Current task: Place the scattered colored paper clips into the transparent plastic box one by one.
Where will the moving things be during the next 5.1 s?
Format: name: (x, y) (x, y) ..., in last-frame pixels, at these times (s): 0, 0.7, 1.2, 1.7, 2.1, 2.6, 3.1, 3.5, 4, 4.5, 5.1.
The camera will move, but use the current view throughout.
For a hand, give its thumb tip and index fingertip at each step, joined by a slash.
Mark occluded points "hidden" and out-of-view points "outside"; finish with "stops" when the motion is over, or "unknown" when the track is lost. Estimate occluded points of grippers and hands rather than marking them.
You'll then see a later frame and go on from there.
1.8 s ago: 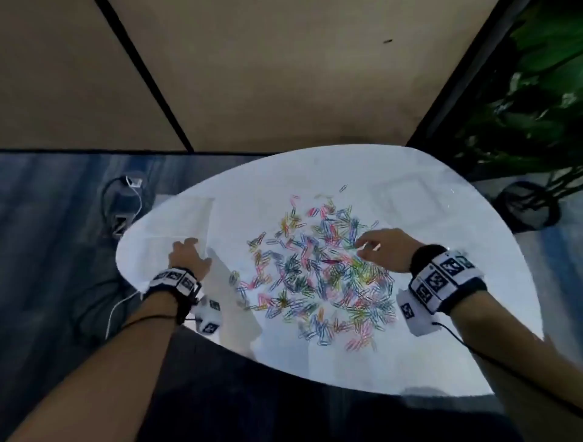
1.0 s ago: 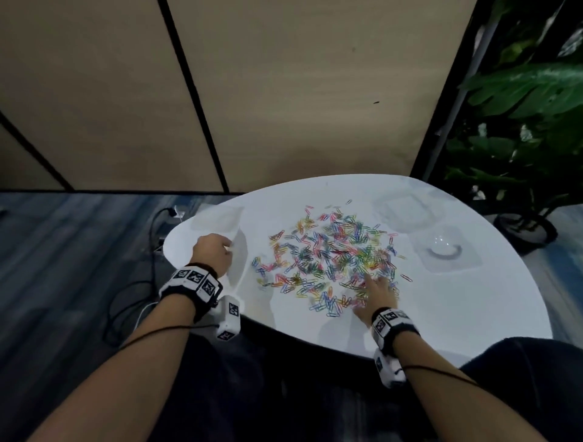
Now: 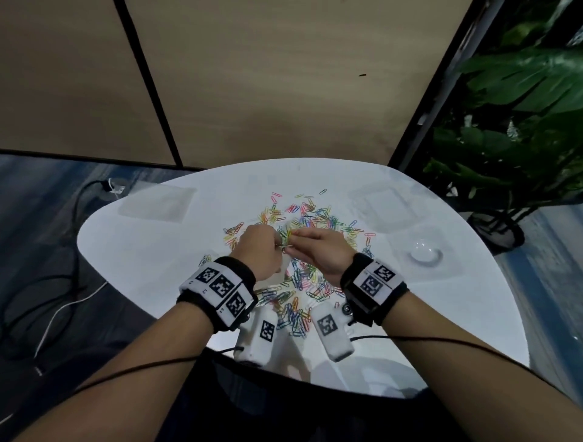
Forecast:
small clear plastic bag: (281, 262) (283, 244) (287, 241) (290, 246) (296, 264) (288, 269) (285, 243) (283, 244) (283, 246) (290, 250) (284, 245)
left hand: (271, 250)/(278, 263) (264, 238)/(264, 238) (269, 237)/(276, 239) (272, 240)/(278, 238) (292, 240)/(300, 238) (286, 244)/(290, 255) (269, 237)/(278, 241) (266, 237)/(276, 241) (267, 242)/(277, 233) (277, 240)/(288, 233) (265, 239)/(279, 244)
right hand: (291, 240)/(290, 237) (338, 253)/(332, 244) (359, 294)/(352, 289) (338, 243)/(334, 239) (297, 254)/(294, 248) (304, 255)/(292, 258) (354, 346)/(367, 280) (329, 316)/(328, 293) (332, 288)/(330, 295) (310, 235)/(303, 233) (326, 313)/(329, 283)

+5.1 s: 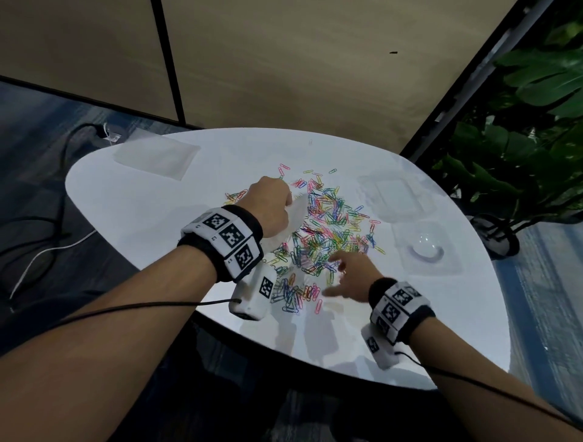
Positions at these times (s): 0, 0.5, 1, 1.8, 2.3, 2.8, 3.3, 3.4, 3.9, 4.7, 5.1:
small clear plastic bag: (292, 217) (275, 217) (273, 218) (285, 245) (282, 243) (284, 216) (282, 215) (281, 215) (286, 228) (287, 222) (287, 219)
left hand: (273, 208)/(287, 215) (260, 204)/(272, 198) (259, 206)/(270, 201) (288, 216)/(296, 228) (286, 208)/(299, 212) (267, 206)/(280, 206) (264, 205)/(277, 205) (266, 205)/(278, 201) (280, 207)/(287, 207) (273, 206)/(285, 203) (273, 209)/(282, 202)
right hand: (323, 293)/(329, 263) (282, 305)/(285, 272) (307, 265)/(307, 260) (298, 224)/(293, 224) (304, 224)/(290, 219) (307, 298)/(312, 254) (307, 266)/(302, 265) (312, 261)/(310, 262) (315, 200)/(309, 197) (309, 223)/(295, 225) (308, 301)/(294, 271)

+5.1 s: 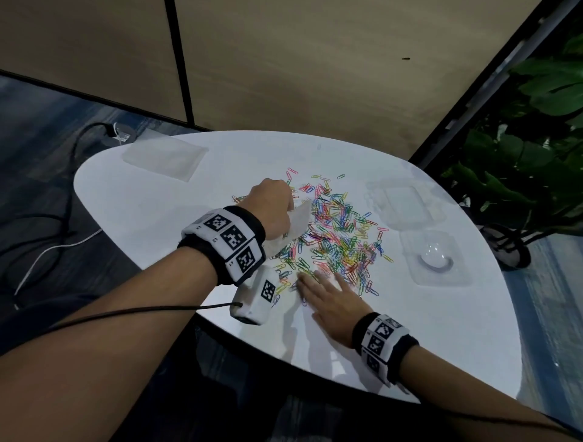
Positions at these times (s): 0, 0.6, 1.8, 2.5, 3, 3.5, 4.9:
small clear plastic bag: (295, 224) (299, 227) (287, 245) (291, 224) (297, 227) (299, 233) (296, 225)
left hand: (281, 214)/(290, 207) (283, 213)/(293, 213) (290, 213)/(300, 208) (279, 207)/(290, 202) (284, 211)/(295, 207) (297, 210)/(306, 205) (285, 210)/(294, 207)
right hand: (313, 309)/(300, 277) (339, 265)/(332, 265) (300, 230)/(292, 231) (325, 311)/(310, 281) (346, 270)/(341, 276) (328, 216)/(326, 210) (332, 273)/(331, 277)

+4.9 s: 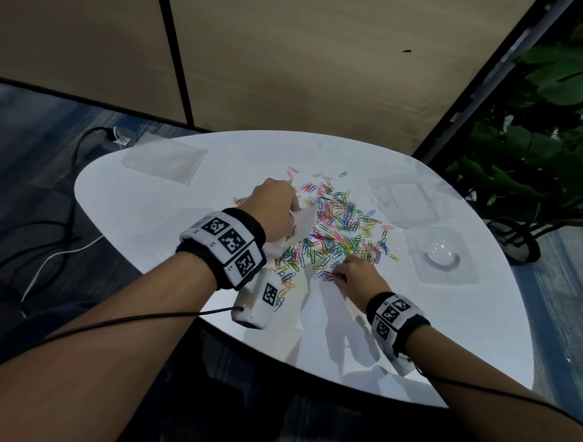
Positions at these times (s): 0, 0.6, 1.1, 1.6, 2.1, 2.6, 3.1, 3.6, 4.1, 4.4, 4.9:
small clear plastic bag: (299, 227) (303, 232) (295, 243) (298, 225) (295, 223) (290, 219) (290, 245) (289, 248) (300, 224) (295, 223) (295, 226)
left hand: (286, 213)/(296, 209) (293, 213)/(303, 209) (298, 209)/(306, 206) (287, 202)/(300, 200) (284, 198)/(295, 197) (277, 196)/(289, 193) (294, 211)/(304, 208) (294, 211)/(307, 210) (287, 203)/(298, 201) (281, 203)/(291, 200) (283, 206)/(293, 203)
right hand: (336, 274)/(335, 278) (329, 215)/(321, 215) (311, 233)/(305, 219) (347, 258)/(350, 233) (331, 266)/(320, 240) (340, 239)/(339, 233) (312, 227)/(309, 220) (310, 230)/(296, 224) (374, 281)/(377, 240) (366, 259)/(351, 240) (364, 232)/(365, 231)

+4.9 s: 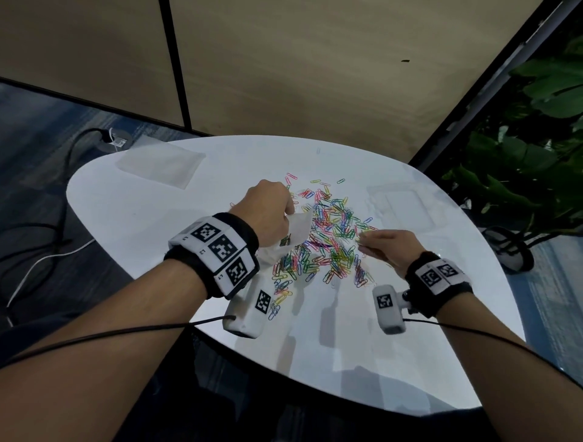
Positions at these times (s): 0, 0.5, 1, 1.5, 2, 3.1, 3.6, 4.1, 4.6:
small clear plastic bag: (292, 233) (290, 252) (298, 235) (295, 233) (295, 233) (288, 254) (288, 227) (277, 231) (286, 234)
left hand: (280, 214)/(291, 210) (295, 219)/(303, 215) (285, 214)/(296, 213) (282, 214)/(293, 212) (281, 214)/(293, 210) (292, 216)/(302, 214) (274, 208)/(285, 205) (265, 207)/(275, 202) (274, 213)/(285, 209)
right hand: (362, 240)/(362, 239) (313, 240)/(308, 230) (359, 291)/(365, 254) (345, 258)/(340, 256) (353, 227)/(349, 226) (307, 231)/(295, 234) (326, 292)/(339, 253) (335, 269)/(326, 271) (312, 226)/(307, 220)

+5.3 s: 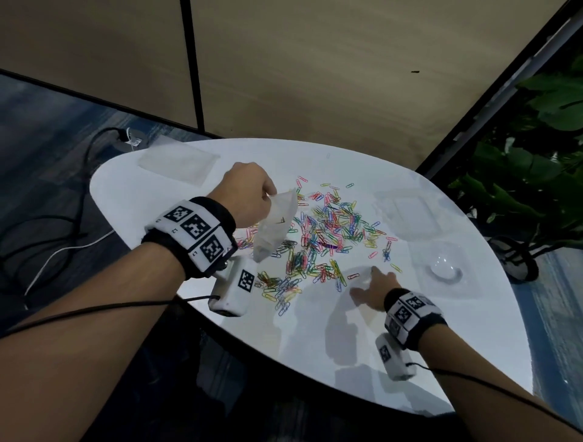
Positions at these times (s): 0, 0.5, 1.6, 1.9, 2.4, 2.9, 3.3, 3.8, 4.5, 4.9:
small clear plastic bag: (275, 223) (201, 218) (263, 249) (263, 247) (214, 221) (207, 225) (218, 223) (212, 232) (209, 216) (210, 216)
left hand: (264, 194)/(275, 195) (186, 191)/(202, 192) (274, 212)/(284, 215) (270, 210)/(282, 216) (200, 192)/(216, 196) (197, 207)/(208, 212) (211, 206)/(219, 214) (208, 201)/(221, 205) (188, 199)/(202, 201) (190, 200)/(203, 201)
right hand: (348, 292)/(372, 274) (306, 276)/(298, 262) (283, 234)/(281, 226) (288, 227)/(272, 222) (285, 306)/(305, 256) (293, 265)/(290, 265) (301, 235)/(300, 233) (228, 223)/(222, 218) (258, 267)/(250, 246) (261, 248)/(259, 250)

